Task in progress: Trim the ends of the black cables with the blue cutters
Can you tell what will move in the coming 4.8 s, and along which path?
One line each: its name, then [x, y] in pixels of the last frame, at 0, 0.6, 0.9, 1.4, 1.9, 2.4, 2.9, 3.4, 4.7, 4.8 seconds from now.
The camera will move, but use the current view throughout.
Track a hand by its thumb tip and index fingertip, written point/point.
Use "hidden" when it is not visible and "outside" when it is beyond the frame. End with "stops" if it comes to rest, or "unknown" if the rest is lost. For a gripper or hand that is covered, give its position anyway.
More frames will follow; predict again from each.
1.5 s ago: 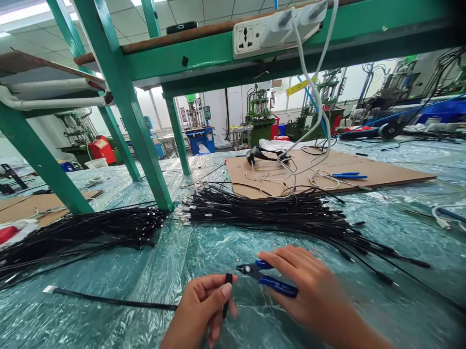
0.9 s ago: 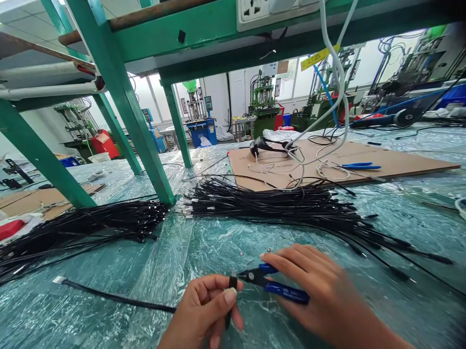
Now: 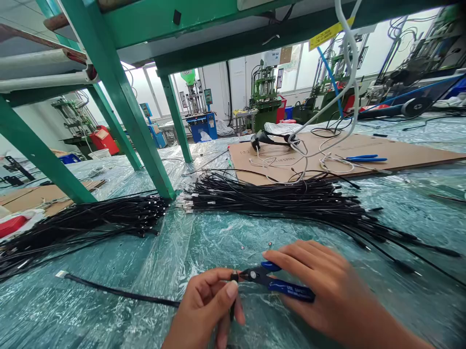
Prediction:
blue-handled cutters: [272, 281] [272, 283] [272, 283] [273, 282] [272, 284] [273, 286] [276, 290] [275, 284] [277, 292] [275, 284]
left hand: [238, 274]/[247, 280] [244, 278]/[252, 287] [244, 280]/[251, 288] [244, 281]/[246, 290] [243, 282]/[251, 290] [243, 282]/[251, 287] [244, 278]/[252, 285] [242, 283]/[243, 286] [248, 281]/[251, 288] [248, 282]/[246, 288]
right hand: [280, 272]/[266, 259] [278, 276]/[265, 261] [279, 274]/[264, 261] [279, 274]/[264, 259] [280, 276]/[264, 261] [279, 280]/[264, 266] [277, 277]/[268, 266] [285, 271]/[268, 262] [282, 275]/[268, 268] [285, 271]/[269, 264]

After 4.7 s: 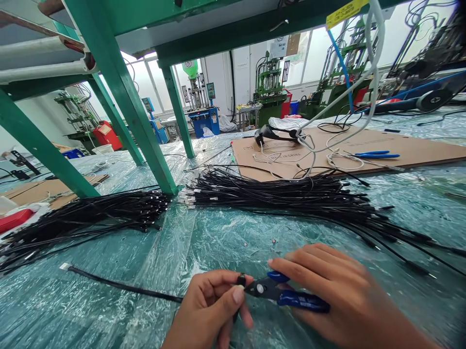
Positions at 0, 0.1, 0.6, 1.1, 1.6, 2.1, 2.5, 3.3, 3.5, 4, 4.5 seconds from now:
left hand: [251, 280]/[254, 285] [252, 281]/[249, 285] [254, 281]/[245, 284] [255, 279]/[245, 283] [252, 281]/[244, 283] [252, 281]/[245, 283] [251, 284]/[249, 288] [254, 283]/[251, 283] stops

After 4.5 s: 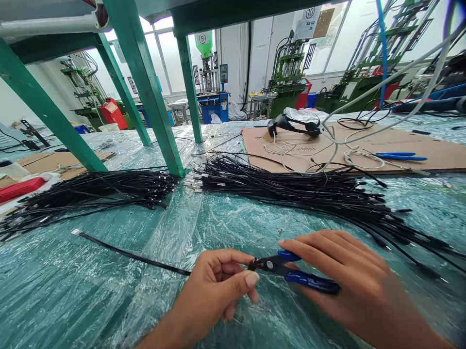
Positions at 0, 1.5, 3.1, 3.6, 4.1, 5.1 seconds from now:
blue-handled cutters: [290, 269] [291, 265] [267, 253] [263, 257] [277, 247] [284, 261]
black cable with white connector: [164, 267] [163, 266] hidden hidden hidden [149, 277]
right hand: [302, 258]/[284, 248] [297, 257]/[286, 245] [271, 270]/[269, 245] [268, 270]/[266, 248] [285, 254]/[272, 234] [290, 261]/[275, 244]

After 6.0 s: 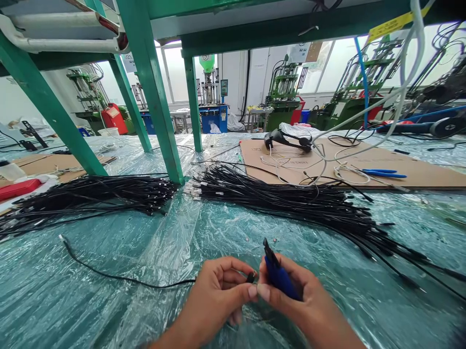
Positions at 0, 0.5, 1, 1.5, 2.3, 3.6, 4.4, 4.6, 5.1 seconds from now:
blue-handled cutters: [277, 273] [292, 264] [278, 272] [290, 278] [281, 287] [278, 274] [277, 277] [278, 277] [280, 274]
left hand: [269, 283]/[254, 278] [262, 273]/[257, 275] [252, 258]/[258, 271] [260, 268]/[259, 274] [266, 289]/[258, 286] [254, 264]/[257, 267] [259, 267]/[255, 270] [258, 269]/[255, 269] [255, 264]/[259, 267]
right hand: [257, 278]/[258, 281] [268, 266]/[268, 267] [281, 272]/[273, 256] [268, 272]/[268, 272] [259, 286]/[260, 287] [287, 271]/[275, 260] stops

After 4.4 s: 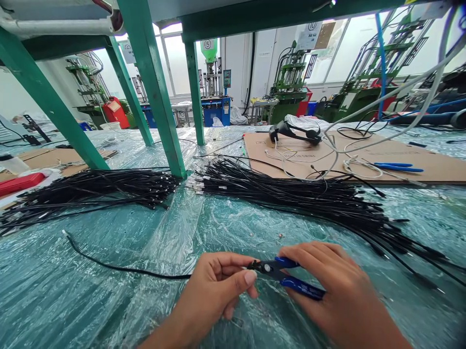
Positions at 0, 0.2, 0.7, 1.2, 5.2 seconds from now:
blue-handled cutters: [285, 274] [285, 274] [288, 272] [286, 272] [255, 206]
left hand: [265, 265]/[261, 267] [264, 266]/[261, 266] [262, 262]/[265, 264] [257, 259]/[265, 262] unknown
right hand: [294, 265]/[282, 259] [293, 267]/[283, 260] [294, 265]/[284, 258] [295, 268]/[283, 259] [278, 156]/[237, 171]

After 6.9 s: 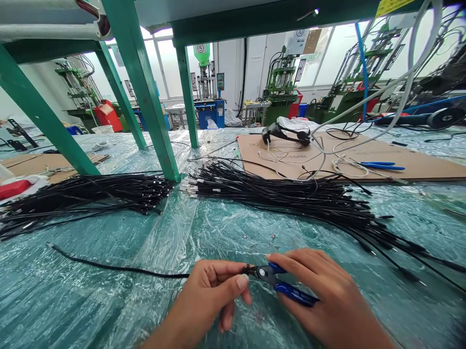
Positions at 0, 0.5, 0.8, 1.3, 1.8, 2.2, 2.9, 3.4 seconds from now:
blue-handled cutters: [278, 280] [278, 281] [278, 281] [279, 276] [281, 271] [281, 278] [277, 282] [277, 282]
black cable with white connector: [149, 272] [148, 272] [147, 273] [138, 302] [136, 327] stops
left hand: [258, 270]/[261, 274] [258, 273]/[263, 275] [257, 274]/[261, 276] [264, 296]/[250, 285] [260, 286]/[260, 295] [250, 271]/[240, 276] [256, 280]/[245, 284] [253, 278]/[248, 282]
right hand: [281, 273]/[269, 260] [281, 275]/[269, 261] [280, 275]/[269, 263] [260, 280]/[258, 273] [261, 273]/[260, 269] [282, 275]/[271, 262] stops

